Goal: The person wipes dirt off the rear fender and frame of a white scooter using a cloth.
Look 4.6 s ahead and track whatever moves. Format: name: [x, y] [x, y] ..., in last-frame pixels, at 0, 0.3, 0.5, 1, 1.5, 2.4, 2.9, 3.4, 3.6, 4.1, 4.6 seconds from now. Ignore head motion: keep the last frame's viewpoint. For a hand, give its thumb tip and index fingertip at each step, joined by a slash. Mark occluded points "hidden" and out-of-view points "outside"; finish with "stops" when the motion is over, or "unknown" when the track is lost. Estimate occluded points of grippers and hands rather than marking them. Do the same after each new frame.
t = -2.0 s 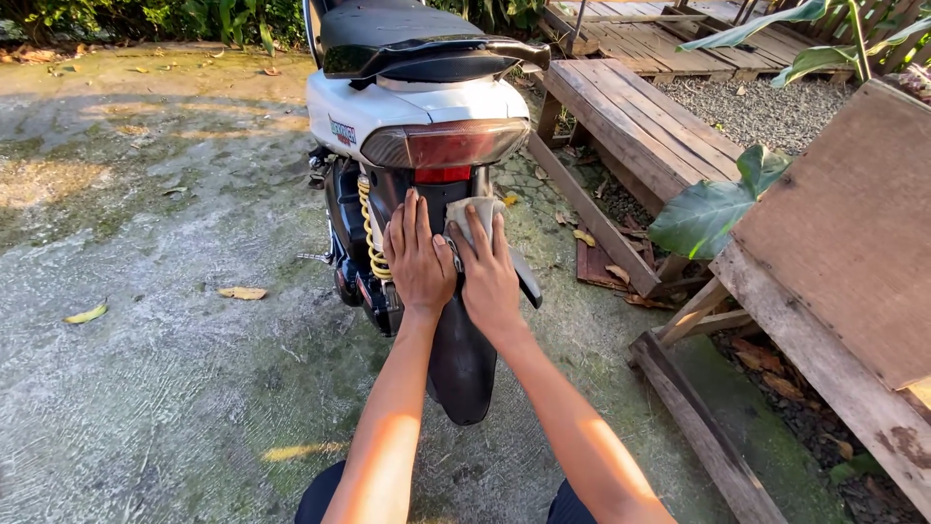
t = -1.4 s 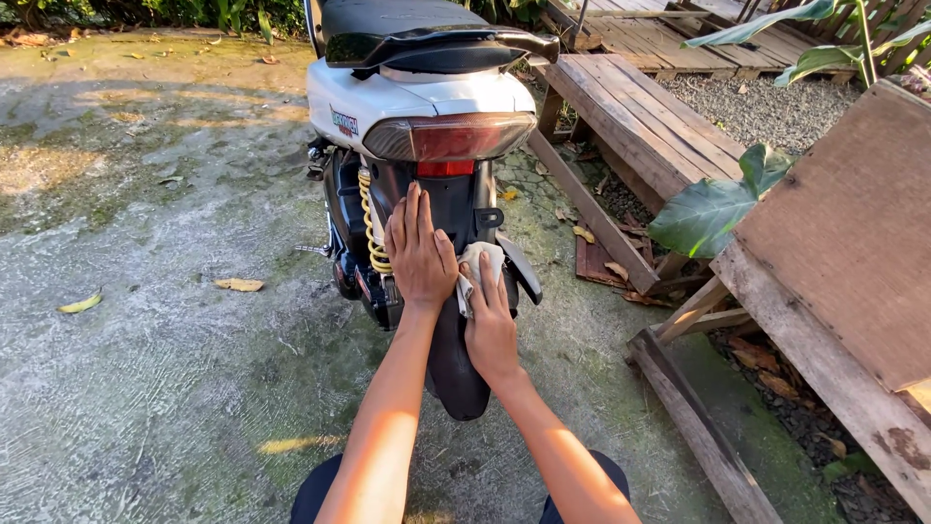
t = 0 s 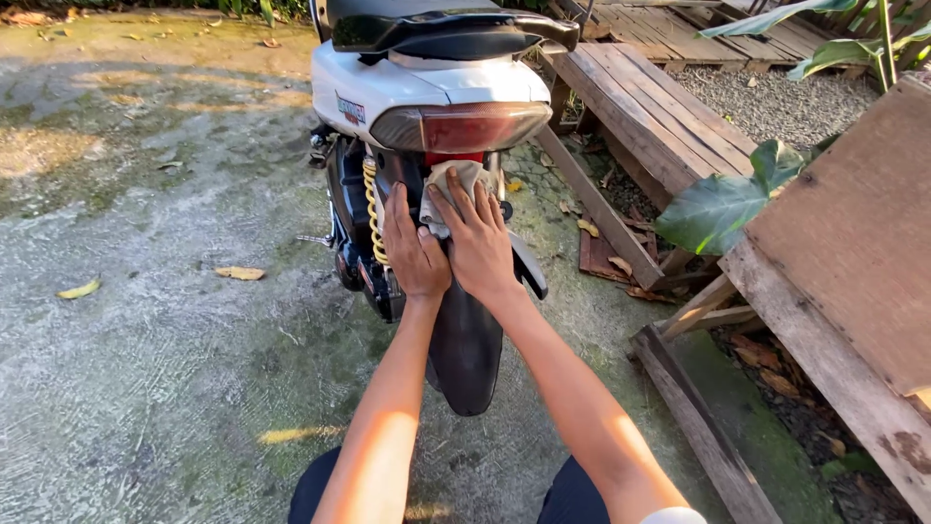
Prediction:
off-white cloth: [454, 194] [457, 198] [456, 202] [458, 226] [467, 258] [484, 312] [513, 223] [474, 195] [477, 199] [482, 219] [485, 266]
left hand: [415, 221]/[399, 181] [415, 223]/[400, 183] [415, 222]/[399, 183] [414, 224]/[400, 187] [412, 224]/[408, 190] [431, 245]/[401, 220] [425, 256]/[407, 224] [427, 256]/[410, 225] [429, 257]/[411, 225] [432, 255]/[414, 223] [437, 257]/[417, 224]
right hand: [446, 226]/[428, 184] [455, 241]/[434, 194] [455, 245]/[434, 200] [454, 261]/[438, 225] [466, 293]/[446, 254] [488, 346]/[467, 307] [506, 243]/[504, 206] [464, 236]/[454, 188] [471, 239]/[460, 196] [481, 263]/[466, 217] [483, 294]/[468, 260]

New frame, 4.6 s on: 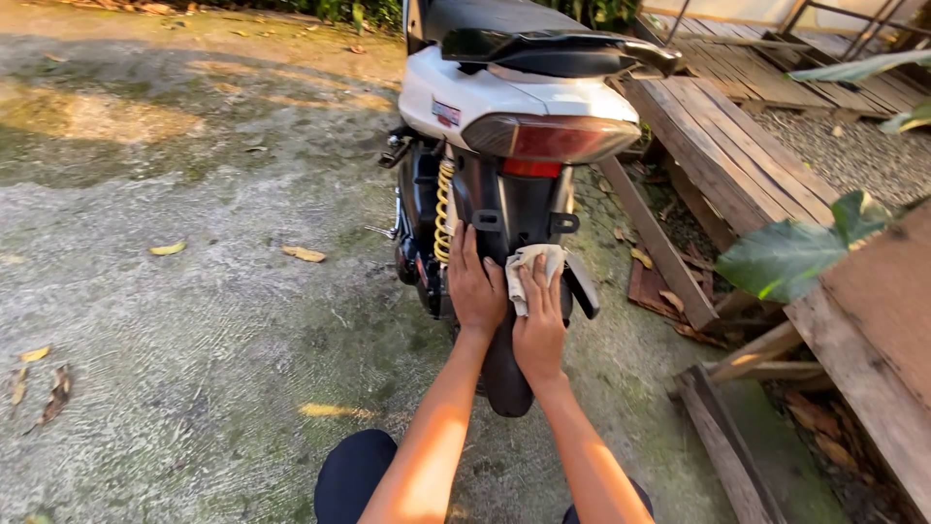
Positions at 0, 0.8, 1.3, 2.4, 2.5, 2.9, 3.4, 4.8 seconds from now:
off-white cloth: [532, 274] [549, 240] [507, 200] [508, 228] [505, 241] [509, 267] [528, 311] [538, 221]
right hand: [526, 300]/[517, 265] [554, 268]/[548, 232] [476, 235]/[483, 190] [497, 266]/[496, 212] [507, 277]/[491, 229] [519, 306]/[490, 261] [535, 349]/[509, 305] [539, 231]/[530, 209]

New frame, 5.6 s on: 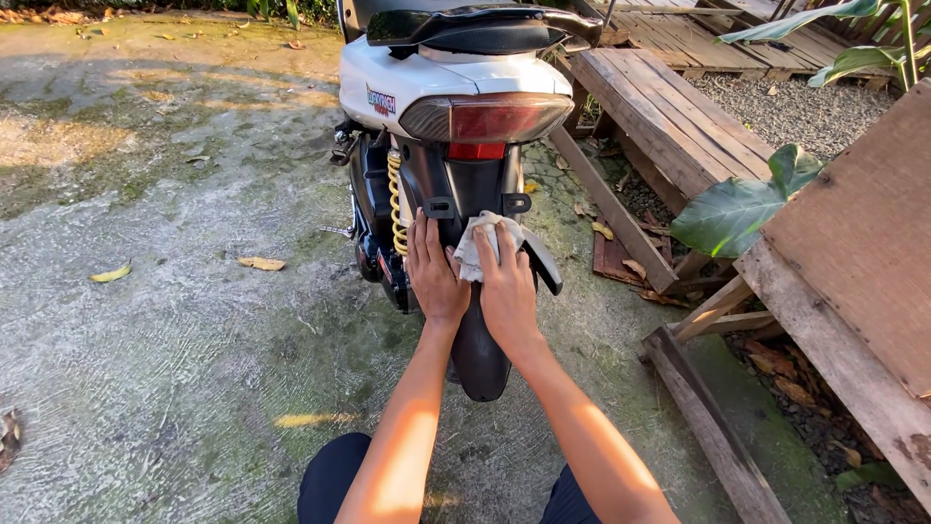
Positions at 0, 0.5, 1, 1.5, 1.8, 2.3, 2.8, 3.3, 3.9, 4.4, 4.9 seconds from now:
off-white cloth: [486, 243] [501, 299] [469, 198] [462, 193] [465, 201] [482, 235] [495, 272] [497, 309] [526, 312] [521, 244] [515, 270]
right hand: [488, 269]/[476, 229] [515, 330]/[494, 287] [486, 232]/[456, 183] [478, 217]/[446, 175] [485, 235]/[451, 186] [499, 266]/[465, 223] [506, 304]/[480, 261] [510, 339]/[485, 297] [529, 330]/[530, 299] [524, 272]/[522, 218] [522, 308]/[509, 254]

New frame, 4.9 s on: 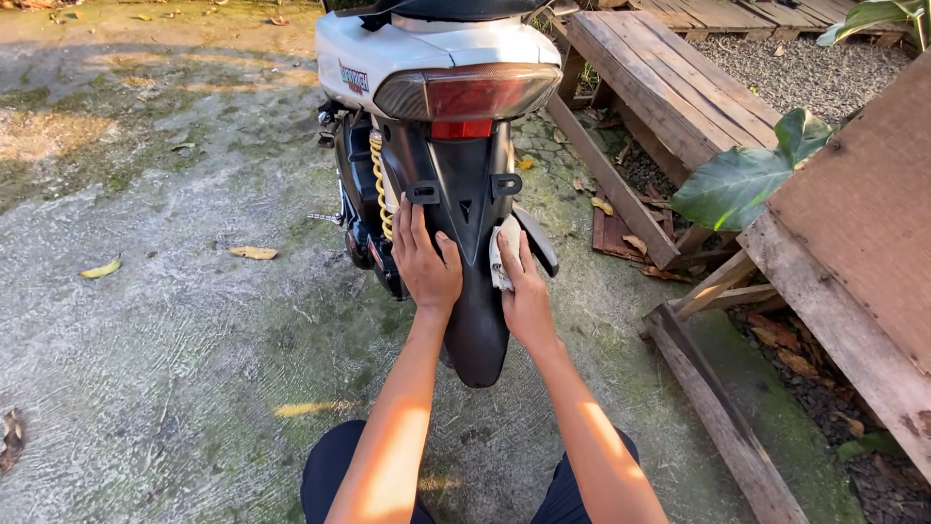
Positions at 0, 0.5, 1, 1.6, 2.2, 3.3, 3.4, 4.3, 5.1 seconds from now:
off-white cloth: [503, 252] [501, 285] [498, 330] [499, 358] [483, 229] [486, 314] [485, 321] [493, 312] [491, 192]
right hand: [512, 290]/[496, 235] [511, 320]/[491, 272] [507, 368]/[479, 319] [523, 395]/[487, 359] [491, 257]/[465, 217] [493, 342]/[466, 305] [495, 350]/[465, 312] [515, 342]/[492, 277] [497, 225]/[472, 176]

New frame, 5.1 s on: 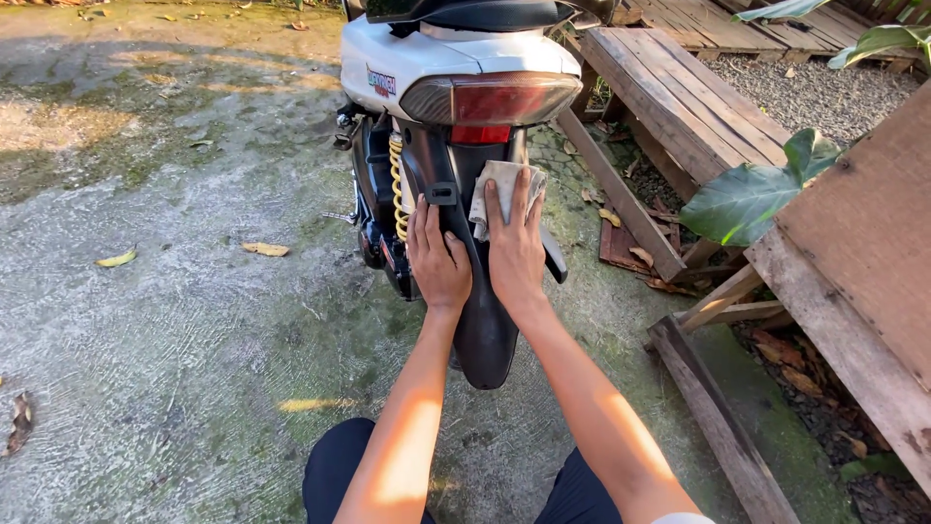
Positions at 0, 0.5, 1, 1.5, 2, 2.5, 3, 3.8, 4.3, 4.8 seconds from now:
off-white cloth: [506, 195] [507, 213] [500, 248] [499, 280] [493, 320] [502, 203] [480, 170] [481, 190] [484, 219] [492, 263]
right hand: [511, 227]/[489, 178] [507, 243]/[491, 197] [506, 276]/[488, 233] [504, 306]/[483, 267] [511, 352]/[479, 313] [516, 234]/[500, 179] [492, 200]/[472, 148] [490, 200]/[470, 172] [488, 245]/[473, 202] [497, 281]/[484, 245]

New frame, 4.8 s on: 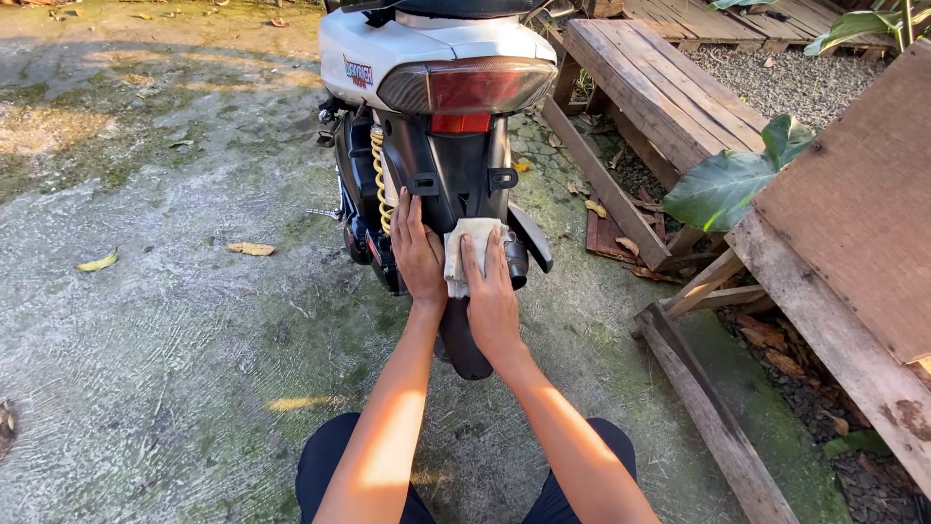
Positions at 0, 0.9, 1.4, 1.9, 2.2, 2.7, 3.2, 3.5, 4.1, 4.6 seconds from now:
off-white cloth: [473, 252] [486, 319] [436, 178] [444, 207] [447, 200] [448, 202] [448, 204] [453, 211] [455, 242] [456, 271]
left hand: [419, 225]/[416, 191] [436, 240]/[423, 207] [436, 252]/[409, 221] [437, 261]/[414, 231] [443, 249]/[445, 215] [471, 216]/[436, 183] [457, 223]/[440, 188] [457, 232]/[446, 196] [458, 265]/[450, 229] [454, 293]/[449, 259]
right hand: [478, 270]/[463, 234] [505, 357]/[476, 310] [466, 211]/[430, 155] [446, 232]/[422, 200] [444, 234]/[428, 198] [478, 267]/[487, 233] [485, 260]/[495, 232] stops

